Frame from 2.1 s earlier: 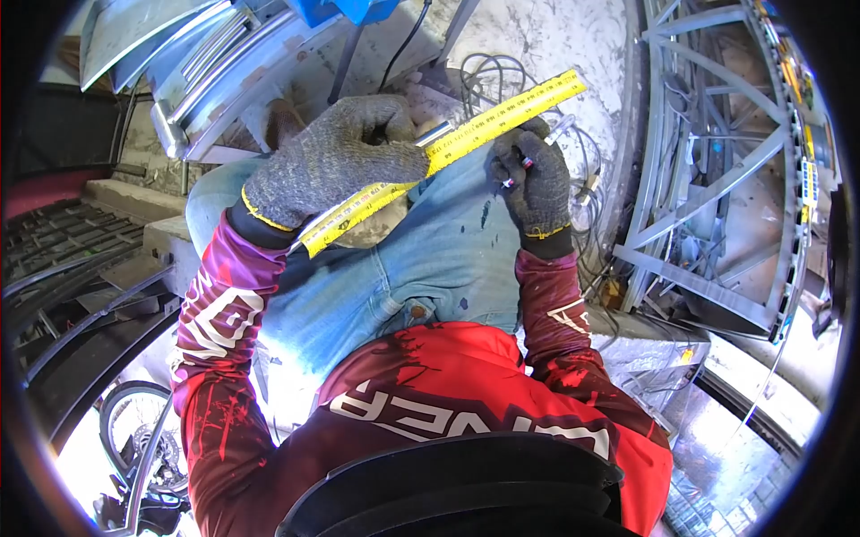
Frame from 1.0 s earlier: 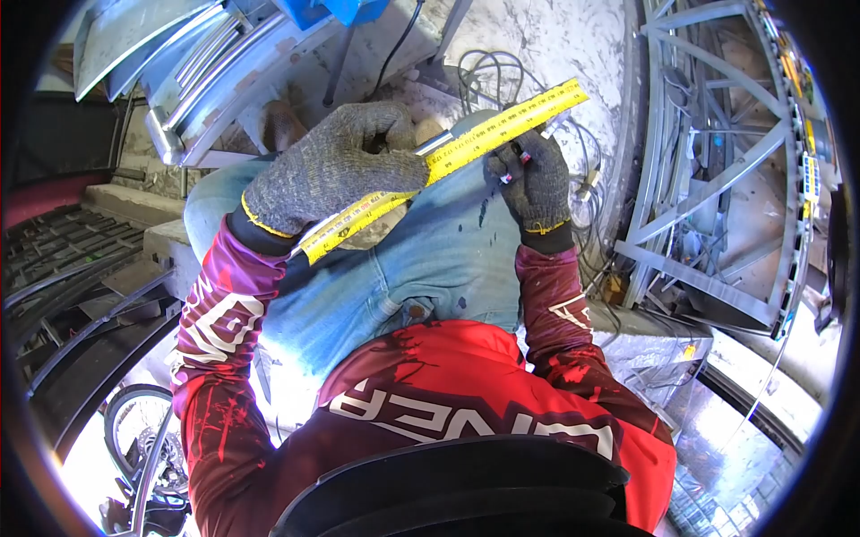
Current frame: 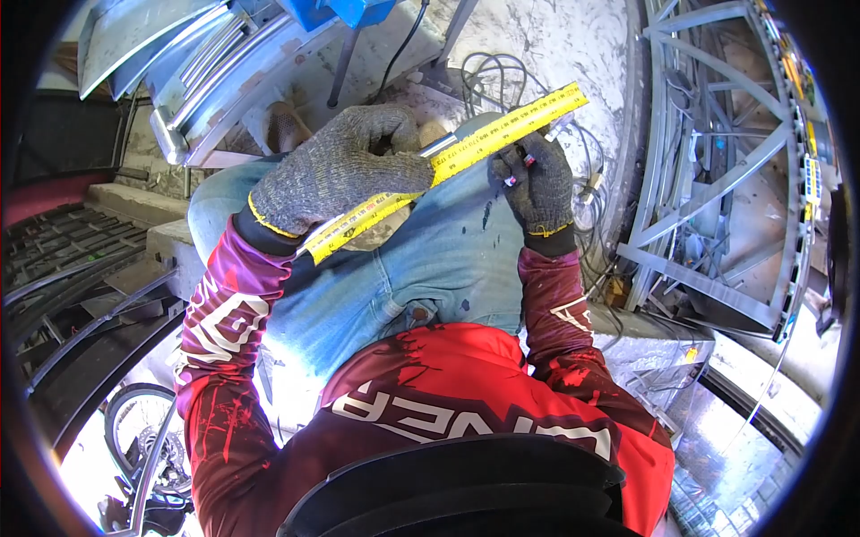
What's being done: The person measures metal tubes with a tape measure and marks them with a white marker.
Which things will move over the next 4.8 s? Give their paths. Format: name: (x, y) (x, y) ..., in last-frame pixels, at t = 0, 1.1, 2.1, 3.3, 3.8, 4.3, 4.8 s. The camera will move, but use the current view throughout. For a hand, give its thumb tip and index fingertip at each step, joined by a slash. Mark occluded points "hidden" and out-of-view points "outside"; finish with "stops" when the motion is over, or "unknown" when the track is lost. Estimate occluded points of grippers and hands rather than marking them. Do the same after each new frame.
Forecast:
white marker: (524, 161) (527, 149) hidden hidden hidden hidden (531, 186)
left hand: (424, 174)/(395, 169) (427, 172)/(398, 169) (430, 176)/(402, 176) (428, 176)/(423, 162) (428, 176)/(416, 168) (431, 178)/(421, 167) (420, 169)/(405, 166)
right hand: (529, 136)/(519, 123) (544, 123)/(519, 113) (415, 189)/(406, 188) (403, 193)/(399, 179) (402, 192)/(398, 179) (406, 200)/(400, 191) (529, 170)/(540, 161)

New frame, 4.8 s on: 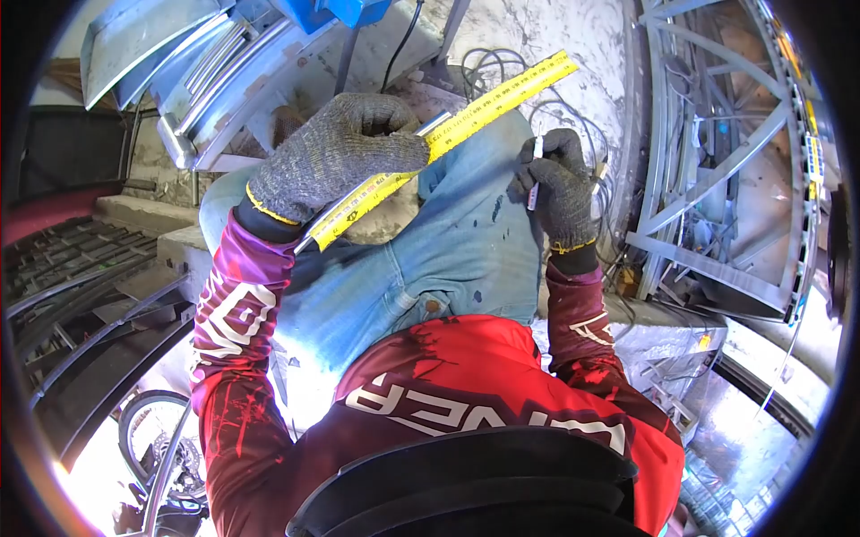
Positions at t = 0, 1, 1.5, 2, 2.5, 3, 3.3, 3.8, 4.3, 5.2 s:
white marker: (535, 172) (556, 159) (585, 159) (612, 63) (529, 53) (509, 55) (506, 54) (506, 42) (498, 48) (480, 53)
left hand: (424, 157)/(410, 156) (424, 160)/(408, 157) (430, 161)/(403, 164) (432, 171)/(423, 167) (430, 169)/(422, 166) (430, 170)/(424, 165) (430, 170)/(424, 167) (432, 170)/(408, 167) (429, 169)/(420, 162) (428, 173)/(421, 167)
right hand: (531, 157)/(542, 148) (538, 152)/(534, 128) (564, 150)/(561, 136) (564, 84)/(543, 43) (476, 105)/(461, 75) (459, 105)/(444, 79) (455, 105)/(445, 84) (464, 93)/(461, 68) (459, 101)/(455, 73) (462, 101)/(440, 81)

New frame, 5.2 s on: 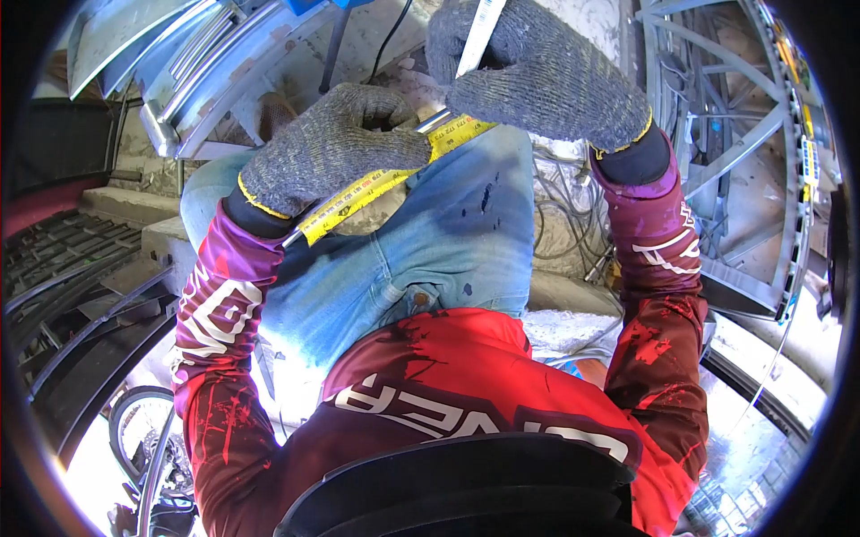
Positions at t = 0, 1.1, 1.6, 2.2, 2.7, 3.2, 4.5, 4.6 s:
white marker: (481, 34) (480, 37) (482, 37) (481, 37) (483, 33) (492, 23) (566, 129) (572, 125)
right hand: (460, 83)/(436, 61) (453, 90)/(448, 85) (447, 106)/(450, 89) (448, 103)/(452, 88) (450, 96)/(445, 76) (458, 81)/(462, 59) (520, 103)/(512, 87) (517, 103)/(514, 85)

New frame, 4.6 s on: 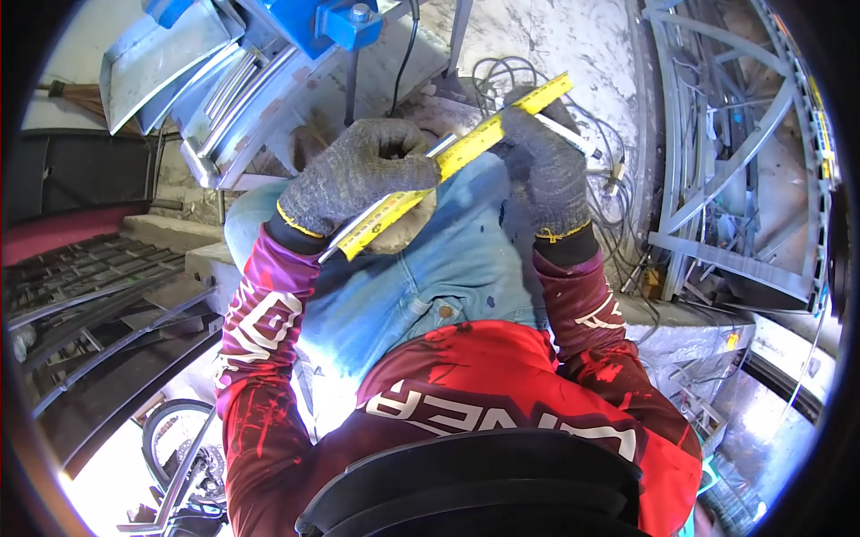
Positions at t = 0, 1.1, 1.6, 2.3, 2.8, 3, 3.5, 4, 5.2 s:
yellow measuring tape strip: (454, 157) (489, 111) (419, 214) (410, 220) (401, 212) (389, 196) (392, 210) (397, 212) (404, 205)
white marker: (564, 134) hidden (503, 133) (493, 141) (495, 135) (484, 105) (450, 83) (435, 74) (393, 88)
left hand: (436, 179)/(424, 176) (350, 103)/(361, 93) (322, 110)/(333, 84) (357, 127)/(358, 80) (385, 155)/(400, 133) (384, 147)/(391, 120) (375, 145)/(359, 94) (364, 137)/(336, 79) (361, 143)/(350, 118)
right hand: (509, 121)/(507, 105) (584, 135)/(582, 127) (475, 158)/(460, 142) (440, 171)/(432, 147) (410, 180)/(412, 153) (394, 170)/(389, 134) (374, 174)/(353, 109) (372, 176)/(343, 104) (378, 168)/(347, 91)

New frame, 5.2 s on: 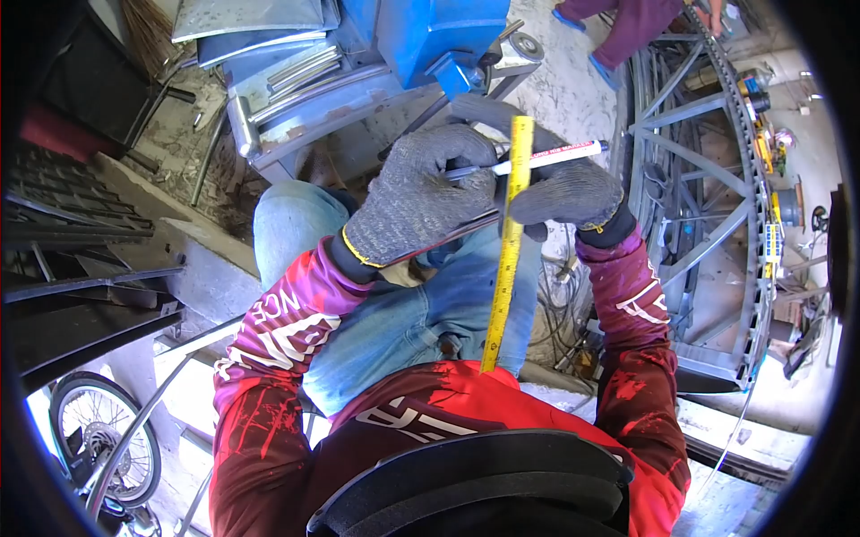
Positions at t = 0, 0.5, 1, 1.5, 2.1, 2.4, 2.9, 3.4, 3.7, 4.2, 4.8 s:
yellow measuring tape strip: (511, 242) (527, 216) (551, 245) (594, 272) (607, 271) (598, 268) (554, 234) (536, 228) (527, 196) (519, 194) (497, 133)
shiny metal tube: (443, 238) (443, 238) (450, 228) (560, 155) (829, 314) (607, 205) (487, 145) (500, 176) (513, 179) stops
white marker: (535, 160) (542, 158) (611, 186) (658, 261) (671, 276) (668, 266) (647, 226) (631, 225) (636, 223) (598, 224) (545, 204)
left hand: (492, 185)/(488, 163) (491, 181)/(496, 150) (501, 208)/(500, 169) (596, 160)/(596, 126) unknown
right hand: (516, 210)/(481, 140) (545, 186)/(522, 161) (586, 206)/(577, 182) (647, 260)/(646, 238) (663, 274)/(662, 255) (662, 264)/(659, 242) (637, 225)/(635, 197) (620, 224)/(616, 201) (620, 213)/(624, 183) (557, 197)/(553, 176) (531, 185)/(509, 189)

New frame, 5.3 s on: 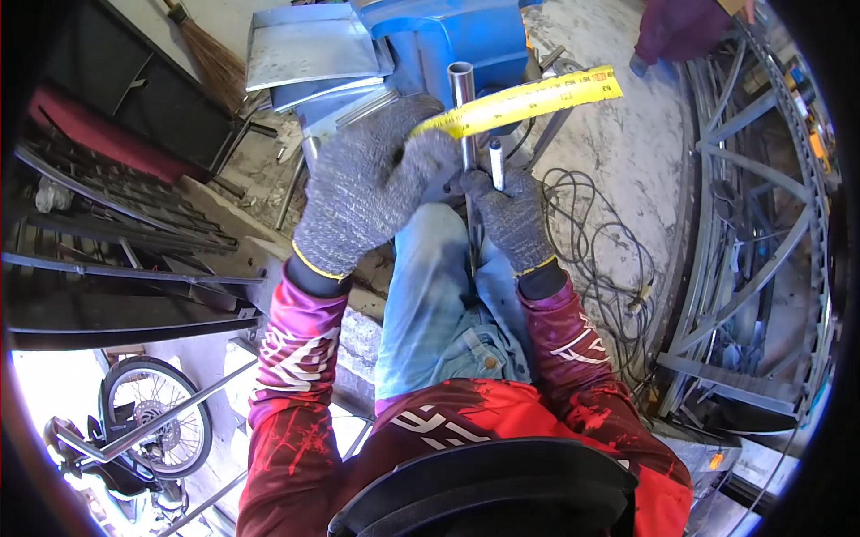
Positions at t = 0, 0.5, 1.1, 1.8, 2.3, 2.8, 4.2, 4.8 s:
yellow measuring tape strip: (490, 111) (499, 138) (381, 101) (467, 205) (486, 178) (475, 211) (520, 205) (540, 185)
shiny metal tube: (470, 175) (472, 214) (540, 195) (506, 212) (514, 220) (513, 221) (513, 231) (508, 240)
white marker: (497, 166) (497, 212) (543, 192) (519, 211) (520, 221) (522, 221) (518, 236) (506, 243)
left hand: (456, 143)/(436, 119) (440, 153)/(423, 137) (352, 177)/(352, 185) (471, 209)/(478, 157) (474, 175)/(489, 144) (479, 199)/(501, 154) (511, 181)/(471, 116) (529, 187)/(511, 167)
right hand: (466, 179)/(462, 176) (463, 230)/(464, 218) (505, 200)/(500, 196) (486, 222)/(487, 212) (486, 237)/(481, 221) (487, 237)/(483, 220) (490, 241)/(488, 218) (477, 251)/(476, 221)

